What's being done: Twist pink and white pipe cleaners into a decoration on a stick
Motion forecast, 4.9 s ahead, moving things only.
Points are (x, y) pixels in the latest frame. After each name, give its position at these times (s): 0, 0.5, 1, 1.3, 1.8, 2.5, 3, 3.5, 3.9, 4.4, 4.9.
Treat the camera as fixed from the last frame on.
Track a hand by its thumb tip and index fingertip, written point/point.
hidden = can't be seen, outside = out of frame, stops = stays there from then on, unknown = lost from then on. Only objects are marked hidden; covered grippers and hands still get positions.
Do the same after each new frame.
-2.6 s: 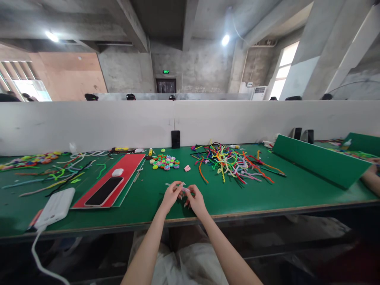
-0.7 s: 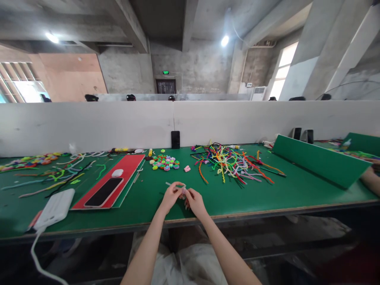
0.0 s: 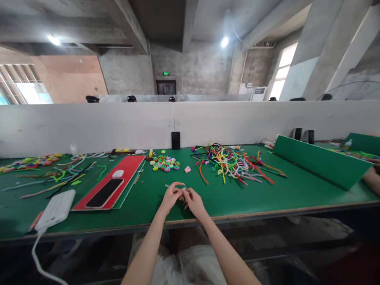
left hand: (184, 190)/(183, 186) (185, 191)/(184, 186) (185, 190)/(184, 186) (184, 188)/(184, 186) (183, 189)/(183, 186) (184, 189)/(182, 184) (182, 187)/(183, 185) (178, 183)/(185, 187) (178, 182)/(187, 188) (187, 184)/(188, 186) (182, 177)/(185, 182)
right hand: (185, 191)/(184, 196) (185, 189)/(186, 200) (185, 187)/(187, 199) (186, 188)/(186, 198) (186, 190)/(187, 195) (187, 186)/(188, 199) (187, 190)/(184, 191) (184, 198)/(180, 191) (183, 202)/(179, 194) (187, 194)/(183, 191) (183, 186)/(180, 181)

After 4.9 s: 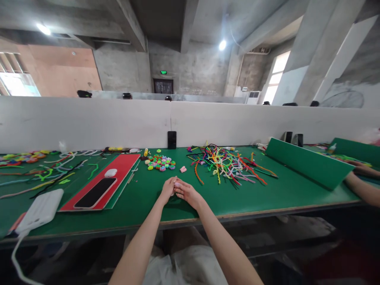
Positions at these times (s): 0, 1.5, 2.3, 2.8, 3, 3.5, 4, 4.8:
pink and white pipe cleaner coil: (177, 185) (177, 187) (182, 189) (183, 189) (185, 189) (186, 188) (181, 187) (181, 187)
left hand: (178, 178)/(181, 182) (177, 181)/(181, 180) (179, 178)/(181, 175) (182, 175)/(181, 174) (184, 176)/(184, 174) (184, 174)/(185, 176) stops
right hand: (179, 186)/(176, 182) (180, 189)/(177, 183) (187, 179)/(178, 185) (187, 182)/(181, 186) (189, 183)/(184, 185) (190, 184)/(186, 185) (184, 185)/(182, 183) (183, 188)/(180, 187)

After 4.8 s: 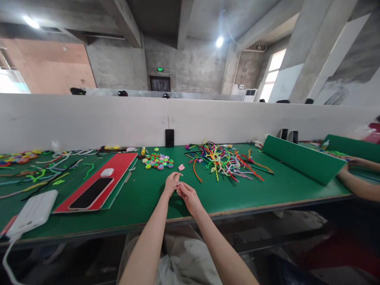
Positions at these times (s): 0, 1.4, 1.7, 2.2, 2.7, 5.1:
left hand: (179, 175)/(182, 176) (172, 171)/(173, 175) (172, 171)/(171, 173) (172, 172)/(172, 173) (176, 172)/(177, 170) (165, 170)/(171, 174)
right hand: (181, 186)/(178, 185) (177, 185)/(174, 185) (177, 184)/(174, 193) stops

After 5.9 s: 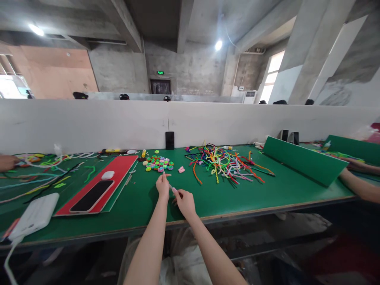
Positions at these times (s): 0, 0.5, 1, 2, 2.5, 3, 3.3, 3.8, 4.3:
left hand: (165, 173)/(170, 176) (163, 173)/(169, 176) (170, 173)/(174, 178) (167, 172)/(172, 177) (175, 173)/(178, 177) stops
right hand: (175, 189)/(173, 197) (174, 191)/(174, 196) (176, 191)/(174, 196) (172, 194)/(173, 191) (178, 198)/(174, 187) (175, 200)/(174, 188) (175, 199)/(174, 188) (176, 199)/(175, 190) (177, 199)/(175, 192)

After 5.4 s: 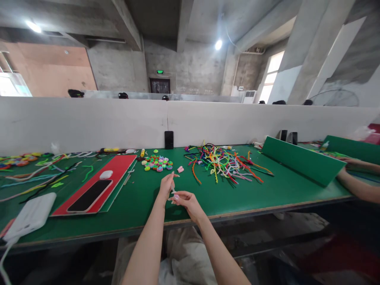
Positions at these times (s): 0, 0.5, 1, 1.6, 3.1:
pink and white pipe cleaner coil: (176, 197) (181, 197) (185, 172) stops
left hand: (175, 173)/(178, 176) (163, 170)/(168, 174) (175, 171)/(176, 177) (178, 171)/(177, 170) (177, 174)/(176, 172)
right hand: (176, 198)/(174, 194) (182, 199)/(180, 197) (183, 171)/(184, 172) (184, 169)/(181, 170) (204, 162)/(204, 161)

